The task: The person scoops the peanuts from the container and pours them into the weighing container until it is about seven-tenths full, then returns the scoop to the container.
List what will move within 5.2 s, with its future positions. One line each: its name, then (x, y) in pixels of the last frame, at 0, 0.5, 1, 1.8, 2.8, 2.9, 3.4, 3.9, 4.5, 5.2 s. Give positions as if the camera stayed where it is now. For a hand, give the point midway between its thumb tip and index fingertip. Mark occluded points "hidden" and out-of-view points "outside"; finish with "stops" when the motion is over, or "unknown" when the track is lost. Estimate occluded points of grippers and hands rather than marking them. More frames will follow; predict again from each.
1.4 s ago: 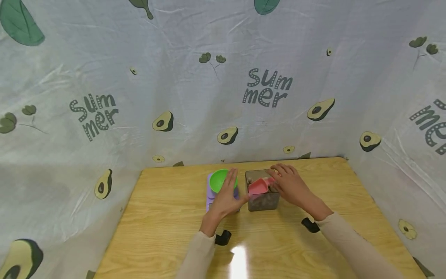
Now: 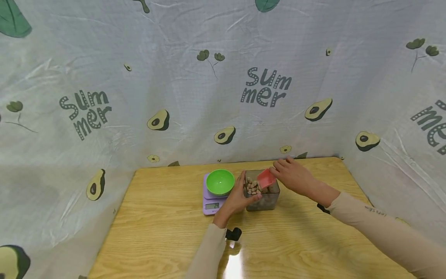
pink plastic scoop: (266, 178) (264, 180) (263, 185) (258, 186) (264, 180) (264, 179) (267, 172) (257, 167) (239, 168) (228, 170)
right hand: (274, 173) (265, 175) (265, 182) (259, 184) (269, 179) (271, 179) (275, 173) (263, 167) (244, 168) (231, 167)

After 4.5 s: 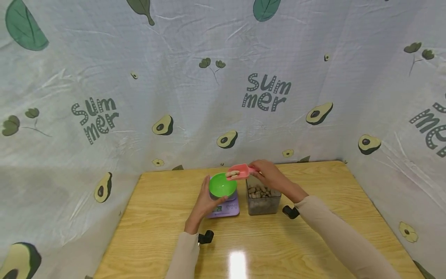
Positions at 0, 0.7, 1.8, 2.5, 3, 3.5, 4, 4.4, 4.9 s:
pink plastic scoop: (240, 171) (230, 173) (250, 169) (266, 179) (270, 180) (262, 188) (259, 186) (260, 185) (264, 183)
left hand: (215, 186) (211, 186) (213, 176) (249, 184) stops
right hand: (246, 171) (233, 170) (257, 170) (273, 177) (274, 176) (264, 182) (262, 185) (263, 183) (269, 183)

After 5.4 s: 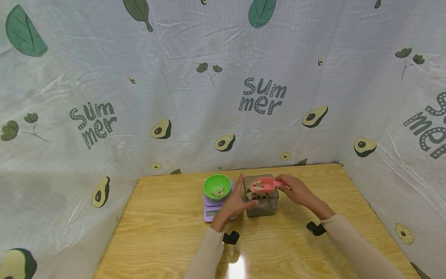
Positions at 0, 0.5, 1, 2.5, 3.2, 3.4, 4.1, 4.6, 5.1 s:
pink plastic scoop: (264, 184) (263, 174) (250, 169) (225, 172) (260, 173) (263, 179) (266, 187) (258, 191) (259, 189)
left hand: (247, 187) (237, 178) (216, 178) (207, 187) (222, 180) (236, 182) (247, 188) stops
right hand: (272, 184) (271, 175) (257, 170) (232, 171) (267, 174) (270, 177) (267, 183) (261, 189) (263, 189)

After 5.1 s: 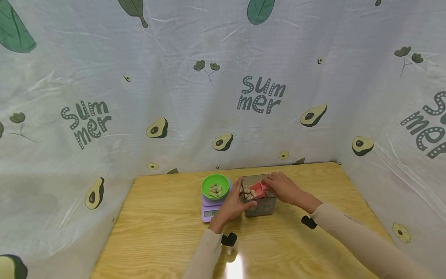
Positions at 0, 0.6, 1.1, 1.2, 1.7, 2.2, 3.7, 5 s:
pink plastic scoop: (258, 189) (256, 188) (258, 186) (260, 185) (265, 180) (261, 173) (228, 176) (256, 178)
left hand: (246, 188) (247, 189) (246, 189) (246, 189) (245, 189) (236, 182) (207, 189) (228, 182)
right hand: (261, 189) (258, 187) (265, 185) (267, 186) (273, 181) (270, 173) (230, 173) (263, 178)

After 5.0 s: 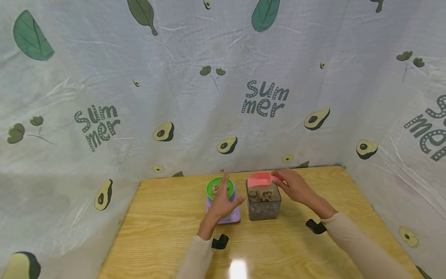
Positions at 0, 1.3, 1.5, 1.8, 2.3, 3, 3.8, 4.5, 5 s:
pink plastic scoop: (261, 179) (263, 189) (263, 189) (263, 188) (261, 190) (259, 194) (260, 191) (265, 185) (263, 177)
left hand: (233, 183) (252, 189) (252, 189) (251, 189) (250, 189) (250, 189) (249, 189) (248, 187) (238, 180)
right hand: (268, 179) (265, 183) (265, 184) (264, 184) (263, 185) (260, 193) (264, 190) (273, 185) (271, 177)

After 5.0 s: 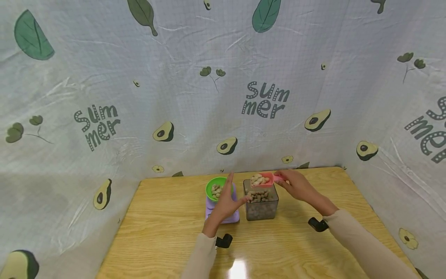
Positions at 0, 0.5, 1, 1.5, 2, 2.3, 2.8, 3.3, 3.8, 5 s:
pink plastic scoop: (263, 180) (254, 176) (245, 177) (236, 179) (229, 181) (232, 178) (246, 174) (262, 185) (265, 192) (260, 194)
left hand: (238, 183) (219, 180) (211, 186) (212, 190) (212, 191) (211, 191) (210, 187) (222, 183) (246, 190) (248, 193)
right hand: (272, 179) (261, 176) (251, 176) (240, 177) (232, 177) (236, 175) (252, 175) (269, 184) (271, 189) (262, 191)

